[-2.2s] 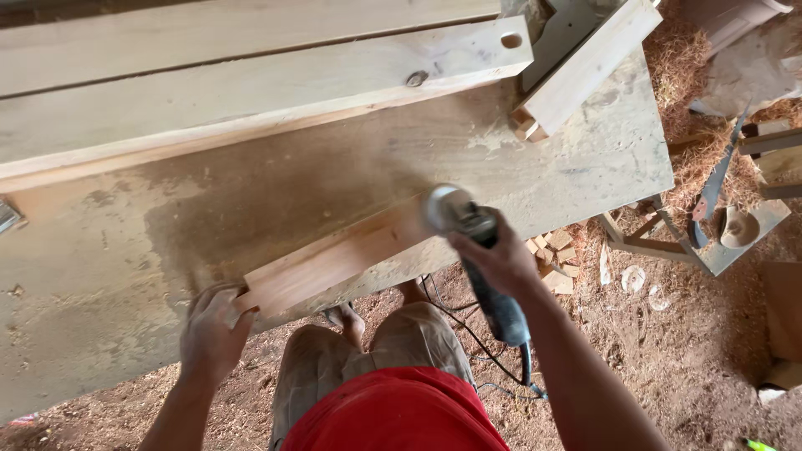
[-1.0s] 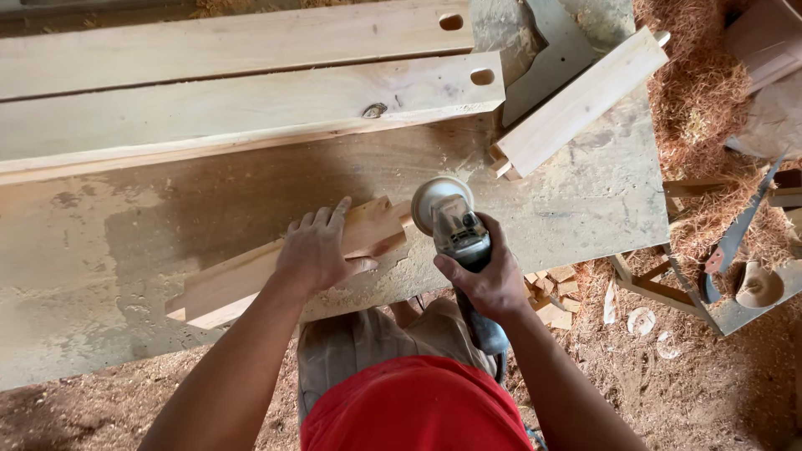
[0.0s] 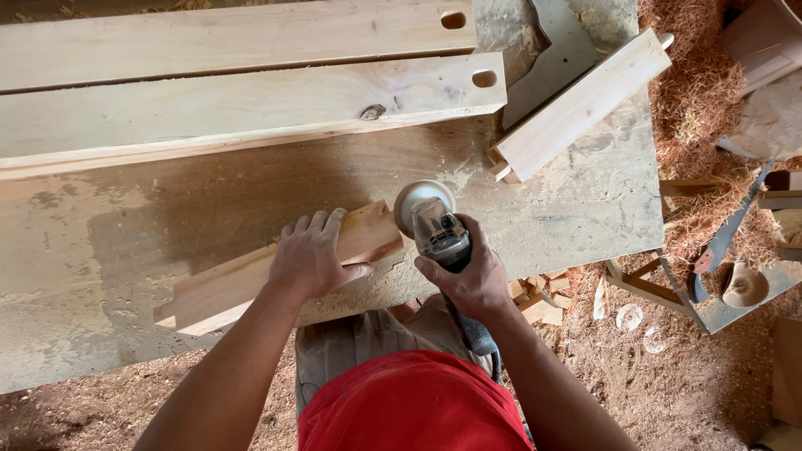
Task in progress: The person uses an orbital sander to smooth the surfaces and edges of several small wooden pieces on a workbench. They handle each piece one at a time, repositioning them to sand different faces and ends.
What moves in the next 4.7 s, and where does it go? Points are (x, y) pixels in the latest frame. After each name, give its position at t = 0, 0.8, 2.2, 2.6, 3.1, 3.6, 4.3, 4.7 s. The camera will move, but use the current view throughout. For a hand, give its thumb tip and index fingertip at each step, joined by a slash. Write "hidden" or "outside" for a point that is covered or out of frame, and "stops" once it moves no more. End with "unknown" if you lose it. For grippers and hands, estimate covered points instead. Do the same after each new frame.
handheld electric disc sander: (450, 262) (479, 266) (456, 270) (468, 266) (457, 268) (449, 263) (462, 250) (444, 248)
right hand: (418, 263)/(456, 217) (443, 259)/(485, 221) (425, 269)/(464, 226) (437, 263)/(475, 224) (427, 264)/(465, 223) (419, 262)/(462, 219) (430, 245)/(472, 210) (411, 245)/(456, 208)

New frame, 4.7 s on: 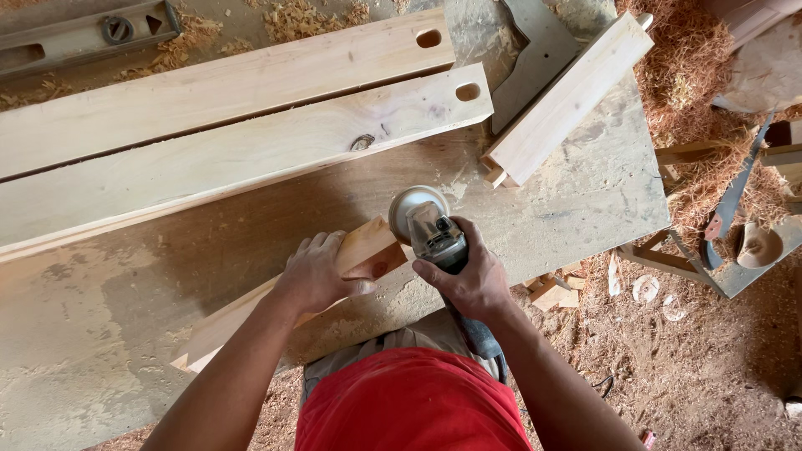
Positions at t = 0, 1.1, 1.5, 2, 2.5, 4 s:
handheld electric disc sander: (447, 264) (460, 270) (453, 271) (455, 271) (469, 266) (466, 276)
left hand: (375, 293)/(340, 232) (374, 279)/(338, 224) (372, 283)/(338, 250) (373, 286)/(339, 255) (373, 285)/(334, 248) (374, 293)/(340, 257)
right hand: (414, 267)/(455, 221) (426, 277)/(467, 230) (420, 276)/(458, 229) (420, 273)/(456, 228) (437, 264)/(473, 223) (433, 277)/(470, 234)

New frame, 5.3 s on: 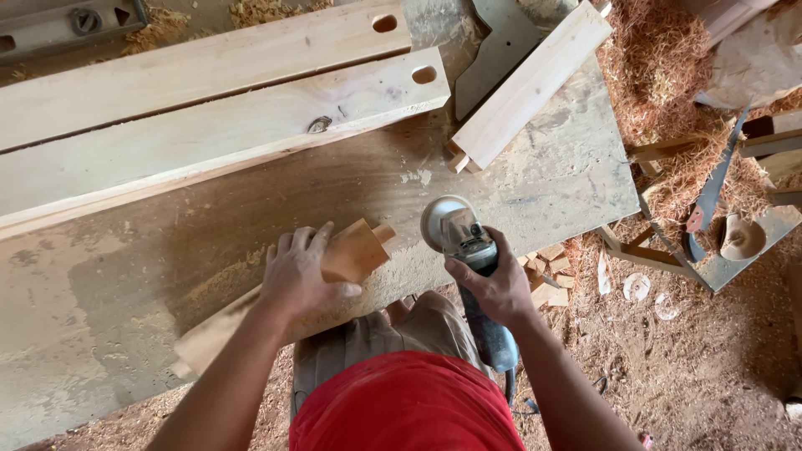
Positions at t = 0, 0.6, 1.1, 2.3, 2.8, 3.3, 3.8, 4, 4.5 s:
short wooden piece with tenons: (281, 298) (268, 289) (268, 289) (273, 294) (274, 293) (273, 292) (271, 285) stops
handheld electric disc sander: (477, 276) (427, 263) (423, 261) (428, 269) (448, 261) (426, 263) (442, 257) (424, 257) (439, 251)
left hand: (360, 296)/(327, 221) (350, 282)/(324, 217) (349, 286)/(323, 221) (352, 289)/(327, 227) (355, 288)/(324, 226) (351, 288)/(327, 224) (351, 283)/(327, 216) stops
right hand: (448, 268)/(482, 230) (394, 270)/(433, 220) (390, 269)/(428, 221) (392, 271)/(431, 227) (413, 258)/(454, 219) (391, 269)/(430, 223) (407, 258)/(448, 216) (389, 262)/(433, 216) (403, 251)/(443, 209)

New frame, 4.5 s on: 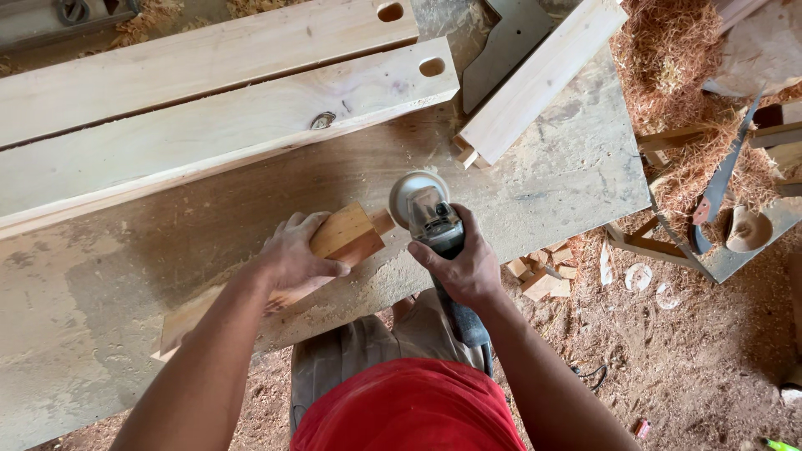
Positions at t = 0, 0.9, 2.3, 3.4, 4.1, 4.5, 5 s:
handheld electric disc sander: (446, 251) (467, 264) (436, 268) (435, 266) (440, 276) (451, 280) (446, 287)
left hand: (352, 278)/(326, 214) (343, 259)/(308, 208) (343, 265)/(316, 228) (343, 262)/(316, 225) (350, 274)/(320, 233) (351, 279)/(322, 236) (350, 283)/(321, 239)
right hand: (409, 251)/(450, 207) (433, 259)/(472, 216) (399, 272)/(440, 222) (399, 273)/(438, 221) (405, 279)/(443, 228) (416, 283)/(455, 233) (410, 290)/(450, 239)

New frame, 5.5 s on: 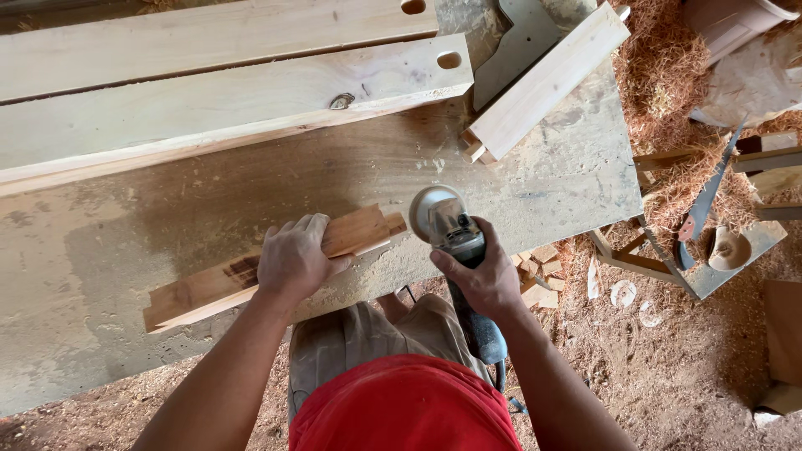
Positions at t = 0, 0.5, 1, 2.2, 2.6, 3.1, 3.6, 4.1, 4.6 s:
short wooden piece with tenons: (267, 269) (266, 270) (266, 257) (279, 259) (280, 259) (279, 259) (198, 227) (253, 264) (261, 269)
handheld electric disc sander: (466, 267) (457, 268) (451, 259) (442, 243) (439, 244) (490, 263) (502, 282) (486, 277) (440, 251)
left hand: (351, 265)/(323, 221) (351, 267)/(322, 220) (352, 255)/(323, 212) (356, 264)/(332, 197) (355, 264)/(334, 197) (349, 260)/(325, 194) (199, 206)/(177, 205) (319, 272)/(271, 233) (335, 262)/(311, 206)
right hand: (433, 259)/(470, 221) (423, 260)/(460, 223) (419, 254)/(457, 215) (408, 237)/(444, 197) (406, 237)/(442, 198) (464, 245)/(501, 216) (479, 264)/(510, 235) (460, 262)/(488, 227) (406, 251)/(444, 202)

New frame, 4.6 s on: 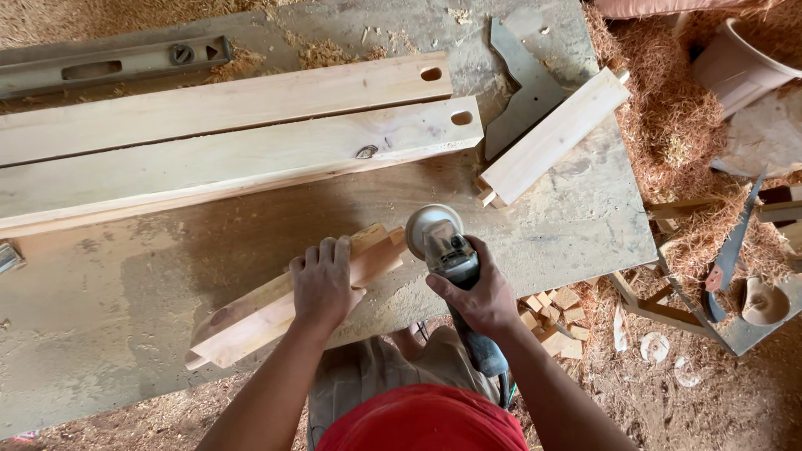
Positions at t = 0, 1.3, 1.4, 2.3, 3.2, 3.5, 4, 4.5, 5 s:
handheld electric disc sander: (460, 283) (449, 278) (449, 278) (449, 270) (451, 273) (452, 275) (472, 275) (451, 272) (456, 277)
right hand: (429, 281)/(464, 238) (417, 279)/(452, 238) (417, 280)/(453, 238) (417, 274)/(453, 231) (417, 276)/(450, 234) (420, 278)/(452, 236) (442, 267)/(475, 236) (421, 274)/(451, 232) (426, 278)/(456, 237)

